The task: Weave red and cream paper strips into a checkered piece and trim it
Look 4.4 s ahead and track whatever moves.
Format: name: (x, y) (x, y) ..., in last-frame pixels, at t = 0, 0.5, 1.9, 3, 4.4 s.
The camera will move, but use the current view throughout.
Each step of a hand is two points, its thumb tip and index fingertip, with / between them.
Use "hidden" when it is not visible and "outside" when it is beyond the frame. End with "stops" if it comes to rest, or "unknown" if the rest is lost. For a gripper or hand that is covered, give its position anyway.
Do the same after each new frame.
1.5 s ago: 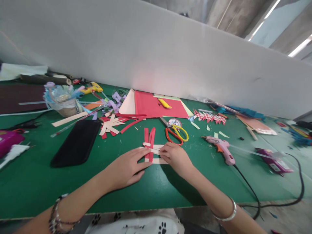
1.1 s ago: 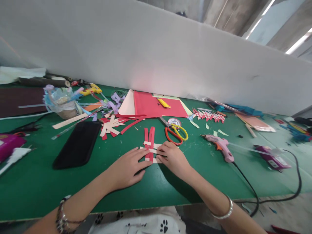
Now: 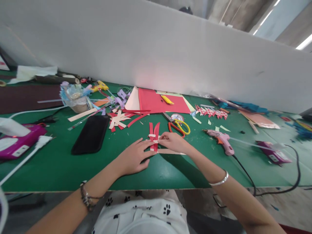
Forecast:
left hand: (147, 159)/(156, 155) (147, 159)/(156, 154) (148, 160)/(156, 155) (149, 166)/(157, 158) (145, 171)/(153, 157)
right hand: (158, 141)/(160, 142) (160, 144)/(164, 148) (159, 146)/(162, 150) (159, 148)/(163, 152) (157, 156)/(157, 148)

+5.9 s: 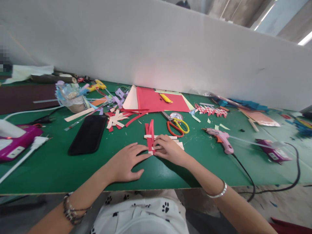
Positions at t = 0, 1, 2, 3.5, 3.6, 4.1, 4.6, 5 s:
left hand: (141, 169)/(152, 156) (146, 176)/(156, 157) stops
right hand: (156, 153)/(154, 149) (159, 147)/(156, 146) (157, 139)/(160, 141) (155, 138)/(161, 145) (155, 139)/(162, 144) (155, 138)/(155, 142) (158, 140)/(159, 144) (155, 140)/(152, 139)

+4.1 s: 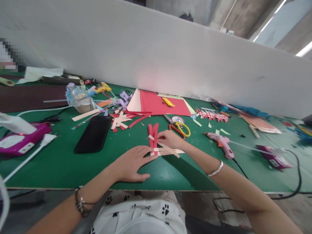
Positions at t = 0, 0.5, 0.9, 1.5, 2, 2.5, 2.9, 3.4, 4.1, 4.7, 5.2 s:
right hand: (157, 140)/(157, 144) (160, 142)/(161, 146) (157, 142)/(154, 140) (156, 142)/(155, 144) (157, 142)/(161, 147) (156, 141)/(157, 143) (156, 142)/(157, 145) (158, 144)/(161, 146) (162, 146)/(162, 149) (167, 145)/(162, 145) (165, 147)/(162, 147)

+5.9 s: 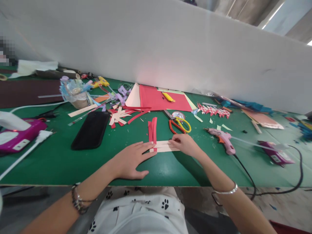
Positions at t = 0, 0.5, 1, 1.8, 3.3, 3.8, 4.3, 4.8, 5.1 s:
right hand: (170, 141)/(172, 146) (173, 142)/(175, 146) (177, 139)/(180, 145) (161, 152)/(160, 140) (153, 129)/(150, 120) (153, 127)/(150, 119) (153, 124)/(151, 125) (152, 124)/(150, 125) (151, 123)/(149, 123)

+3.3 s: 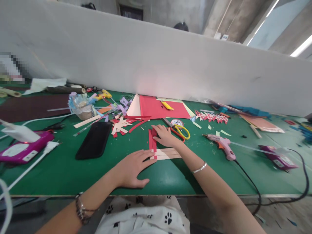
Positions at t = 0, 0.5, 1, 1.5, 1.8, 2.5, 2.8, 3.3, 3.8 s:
right hand: (154, 137)/(151, 128) (153, 134)/(151, 127) (154, 132)/(152, 133) (153, 132)/(151, 133) (152, 131)/(150, 131) (152, 131)/(150, 132) (154, 129)/(152, 127) (155, 151)/(152, 147) (158, 157)/(153, 148)

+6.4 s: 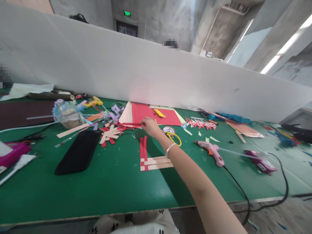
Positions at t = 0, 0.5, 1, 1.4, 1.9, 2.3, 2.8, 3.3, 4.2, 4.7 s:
long red paper strips: (138, 126) (169, 135) (189, 157) (181, 157) (183, 155) (184, 156) (182, 160) (186, 165) (184, 158) (183, 158)
right hand: (139, 125)/(140, 122) (171, 140)/(169, 142) (187, 164)/(186, 168) (185, 164)/(184, 169) (186, 164)/(186, 167) (187, 164)/(187, 166) (186, 167)/(186, 168) (186, 167)/(187, 167) (190, 164)/(188, 169) (188, 164)/(187, 168)

